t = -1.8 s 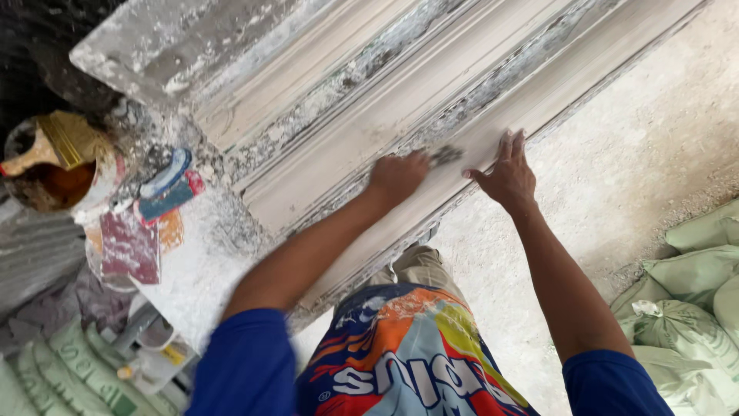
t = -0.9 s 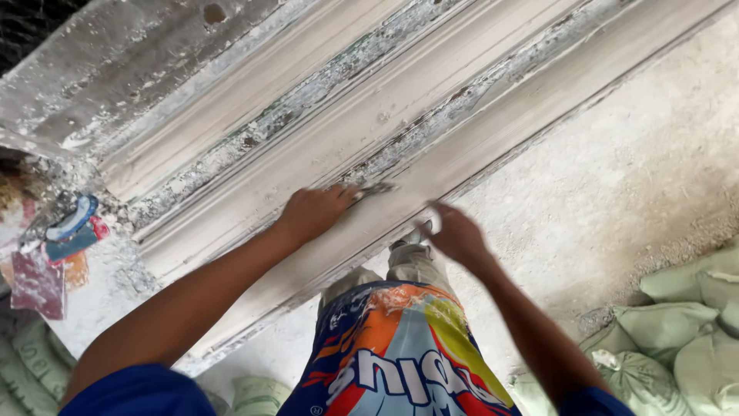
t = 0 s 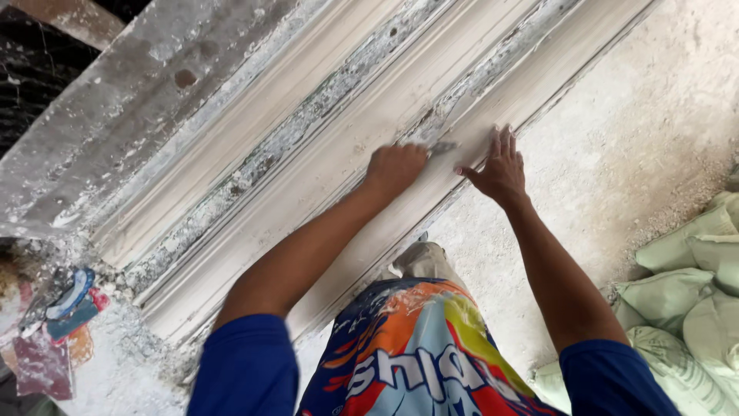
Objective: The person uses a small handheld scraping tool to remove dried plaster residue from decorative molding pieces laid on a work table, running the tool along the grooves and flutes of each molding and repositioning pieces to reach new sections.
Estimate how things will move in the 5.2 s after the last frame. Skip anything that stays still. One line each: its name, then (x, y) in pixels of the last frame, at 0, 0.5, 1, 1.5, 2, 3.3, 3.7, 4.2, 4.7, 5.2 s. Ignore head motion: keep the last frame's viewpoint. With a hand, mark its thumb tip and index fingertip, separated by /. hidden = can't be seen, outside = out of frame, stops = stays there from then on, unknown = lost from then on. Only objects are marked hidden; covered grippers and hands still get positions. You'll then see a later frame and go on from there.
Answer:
small metal putty knife scraper: (434, 150) (462, 114) (479, 106) (508, 75) (519, 69) outside outside outside outside outside
left hand: (421, 155)/(419, 155) (443, 126)/(444, 120) (456, 124)/(461, 110) (492, 87)/(493, 78) (502, 79)/(507, 66) outside outside outside outside outside
right hand: (454, 172)/(497, 122) (445, 181)/(485, 139) (539, 90)/(587, 43) (534, 90)/(579, 45) (529, 93)/(573, 51) (702, 22)/(691, 19) outside outside outside outside

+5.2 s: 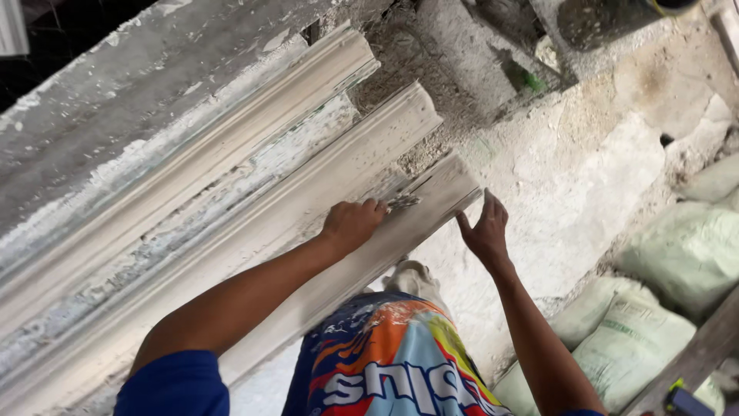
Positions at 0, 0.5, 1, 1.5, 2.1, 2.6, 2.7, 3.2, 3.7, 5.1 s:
small metal putty knife scraper: (395, 205) (440, 165) (355, 226) outside outside outside outside outside outside outside
left hand: (377, 214)/(380, 205) (438, 180)/(433, 166) (371, 253)/(356, 244) outside outside outside outside outside outside outside
right hand: (455, 212)/(487, 185) (467, 186)/(464, 167) (356, 205)/(346, 182) (253, 367)/(246, 351) outside outside outside outside outside outside

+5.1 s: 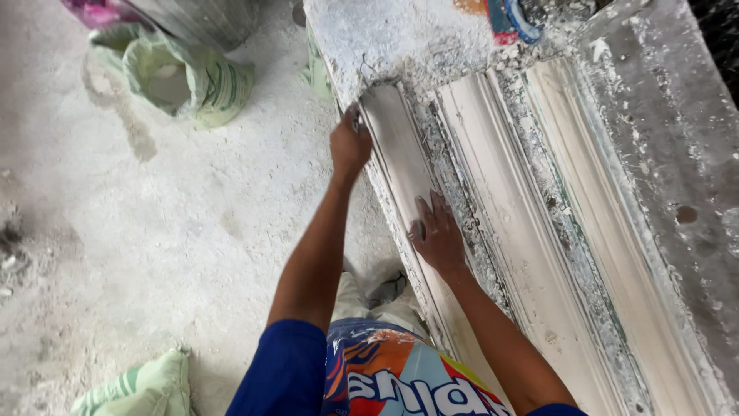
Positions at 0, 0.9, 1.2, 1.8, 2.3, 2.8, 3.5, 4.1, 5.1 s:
small metal putty knife scraper: (357, 118) (375, 154) (398, 210) (424, 284) (419, 264) (449, 319) (481, 408) outside (488, 412)
left hand: (361, 126)/(355, 103) (351, 145)/(368, 155) (373, 195)/(386, 206) (399, 271)/(400, 271) (395, 253)/(407, 261) (425, 304)/(438, 316) (460, 399)/(469, 403) outside (471, 405)/(475, 404)
right hand: (414, 223)/(420, 197) (435, 280)/(463, 277) (447, 354)/(479, 364) (440, 373)/(473, 365) (442, 386)/(475, 368) outside outside outside outside

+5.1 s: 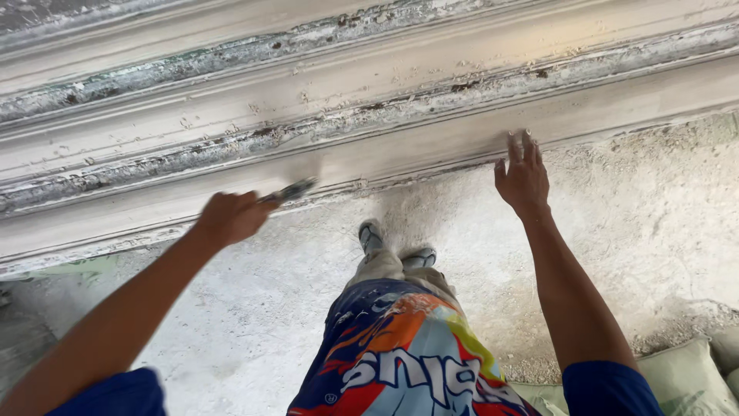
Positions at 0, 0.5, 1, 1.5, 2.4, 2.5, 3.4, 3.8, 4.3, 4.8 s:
small metal putty knife scraper: (284, 194) (318, 192) (376, 183) (399, 177) (482, 153) (559, 138) (607, 138) (713, 109) (725, 104) outside
left hand: (266, 212)/(278, 205) (306, 211)/(318, 203) (359, 207)/(380, 192) (381, 197)/(396, 187) (471, 168)/(477, 167) (539, 159)/(549, 153) (593, 157)/(594, 153) (693, 131)/(686, 134) (718, 126)/(704, 133) outside
right hand: (497, 159)/(508, 129) (517, 163)/(512, 133) (527, 171)/(513, 136) (588, 205)/(598, 187) (680, 127)/(693, 85) (684, 134)/(687, 98) outside outside outside outside

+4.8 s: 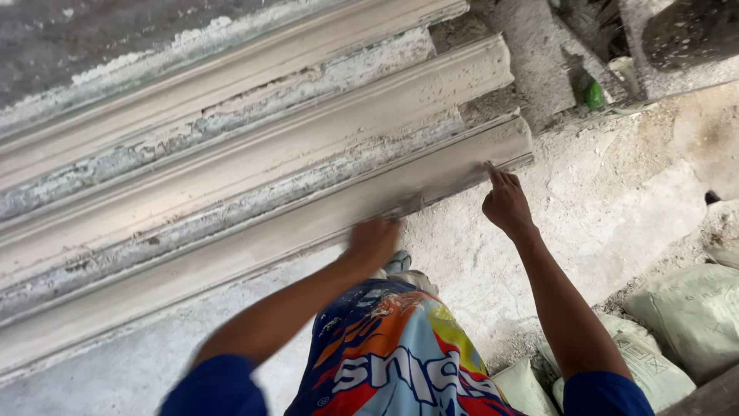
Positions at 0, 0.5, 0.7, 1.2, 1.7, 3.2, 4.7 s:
small metal putty knife scraper: (403, 210) (407, 204) (487, 171) (526, 158) (366, 236) outside outside
left hand: (397, 231)/(395, 230) (396, 231)/(405, 220) (479, 189)/(476, 189) (524, 167)/(520, 170) (375, 224)/(381, 235) outside outside
right hand: (497, 193)/(490, 161) (521, 174)/(537, 146) (524, 164)/(526, 142) (529, 176)/(525, 159) (486, 227)/(477, 225) outside outside

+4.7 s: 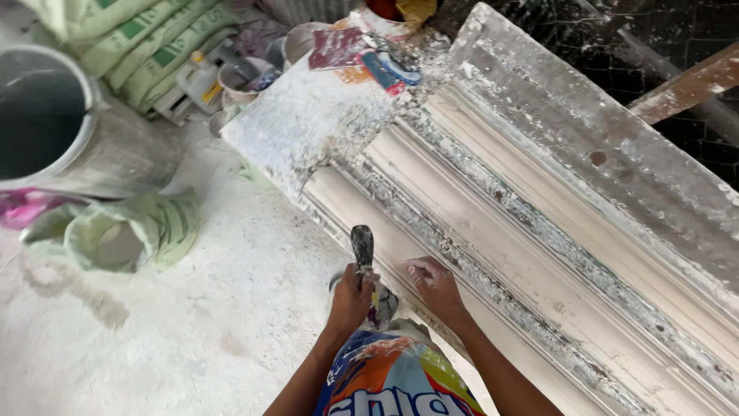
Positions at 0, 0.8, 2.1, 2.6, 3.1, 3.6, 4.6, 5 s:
small metal putty knife scraper: (363, 257) (406, 193) (457, 181) (460, 173) (426, 191) (397, 209) (407, 200) (404, 202)
left hand: (369, 278)/(367, 275) (407, 208)/(399, 200) (440, 200)/(462, 176) (445, 195)/(466, 168) (416, 205)/(430, 183) (394, 223)/(398, 207) (434, 217)/(403, 207) (418, 206)/(390, 198)
right hand: (412, 271)/(409, 264) (444, 236)/(442, 232) (465, 194)/(478, 180) (466, 189)/(482, 172) (473, 204)/(475, 200) (437, 224)/(439, 225) (451, 219)/(455, 198) (449, 217)/(452, 196)

